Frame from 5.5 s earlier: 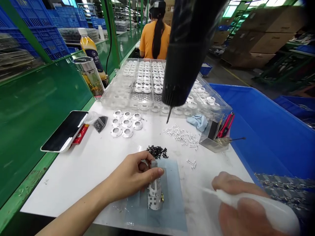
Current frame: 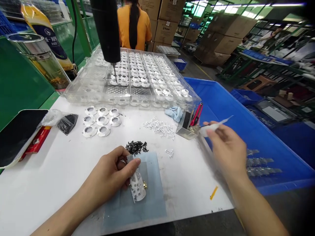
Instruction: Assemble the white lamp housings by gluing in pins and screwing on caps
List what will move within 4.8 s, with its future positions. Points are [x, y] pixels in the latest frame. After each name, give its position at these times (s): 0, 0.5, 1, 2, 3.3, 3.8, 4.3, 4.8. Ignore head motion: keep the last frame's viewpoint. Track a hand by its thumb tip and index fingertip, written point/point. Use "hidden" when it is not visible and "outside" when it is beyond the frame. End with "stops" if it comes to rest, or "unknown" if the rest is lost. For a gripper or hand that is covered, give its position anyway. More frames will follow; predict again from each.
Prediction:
white glue squeeze bottle: [209, 130] [199, 129] stops
thin metal pick: hidden [206, 125] [206, 125] [195, 152] [212, 122] [190, 149] [187, 147] [242, 122]
right hand: [211, 131]/[212, 123] [183, 152]/[183, 145] [199, 135]/[207, 126] [198, 148]/[199, 153] [209, 119]/[209, 124] [189, 145]/[191, 151] [183, 144]/[186, 149] [236, 122]/[232, 122]

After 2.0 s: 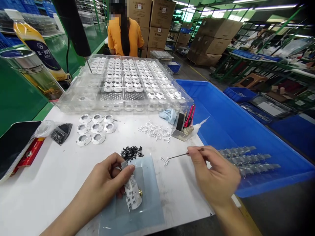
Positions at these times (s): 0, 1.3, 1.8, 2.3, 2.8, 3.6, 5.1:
thin metal pick: [186, 154] [199, 124] [178, 152] [175, 151] [222, 123] [198, 124] [196, 125]
right hand: [189, 150]/[190, 155] [198, 121]/[199, 126] [180, 147]/[182, 154] [175, 147]/[177, 152] [221, 122]/[218, 123] [196, 128]/[201, 123] [149, 203]/[131, 196]

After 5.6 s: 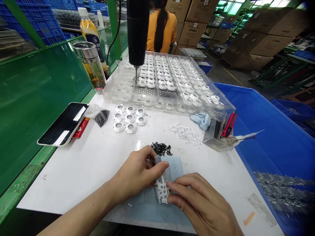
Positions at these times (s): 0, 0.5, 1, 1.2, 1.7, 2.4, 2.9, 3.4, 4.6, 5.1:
white lamp housing with brass fitting: [161, 183] [179, 171] [161, 173] [162, 176] [165, 171] [162, 169] [166, 182] [167, 184] [160, 176] [156, 180]
white ring cap: [130, 128] [130, 128] [130, 128] [131, 129] [193, 174] [193, 173] [182, 185] [180, 186] [162, 172] [159, 174]
left hand: [169, 162]/[157, 164] [169, 165]/[162, 152] [173, 197]/[164, 183] [174, 212]/[166, 190] [179, 180]/[173, 181] [178, 178]/[175, 163] [184, 202]/[190, 177] [179, 203]/[183, 185] [171, 179]/[162, 158] [167, 187]/[160, 163]
right hand: [175, 196]/[170, 183] [186, 175]/[187, 157] [145, 126]/[141, 127] [132, 134]/[130, 130] [194, 172]/[195, 181] [192, 180]/[191, 164] [191, 197]/[183, 170] [187, 200]/[179, 169] [195, 175]/[186, 155] [179, 88]/[177, 76]

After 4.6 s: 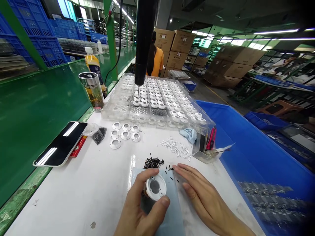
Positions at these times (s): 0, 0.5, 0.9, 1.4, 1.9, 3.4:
black electric screwdriver: [145, 39] [145, 39] [211, 71] [222, 124] [219, 126] [239, 111]
white lamp housing with brass fitting: [154, 190] [150, 194] stops
white ring cap: [156, 187] [152, 191] stops
left hand: [163, 192]/[156, 172] [160, 200]/[154, 178] [160, 202]/[154, 176] [160, 201]/[155, 174] [161, 201]/[155, 175] [158, 202]/[151, 175]
right hand: [185, 187]/[176, 169] [164, 117]/[162, 108] [176, 57]/[158, 44] unknown

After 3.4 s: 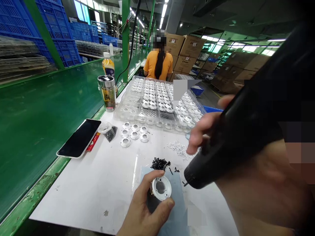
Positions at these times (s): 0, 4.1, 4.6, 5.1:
black electric screwdriver: [249, 121] hidden [239, 154] hidden
left hand: [167, 199]/[161, 174] [178, 198]/[171, 181] [177, 197]/[171, 181] [167, 196]/[159, 169]

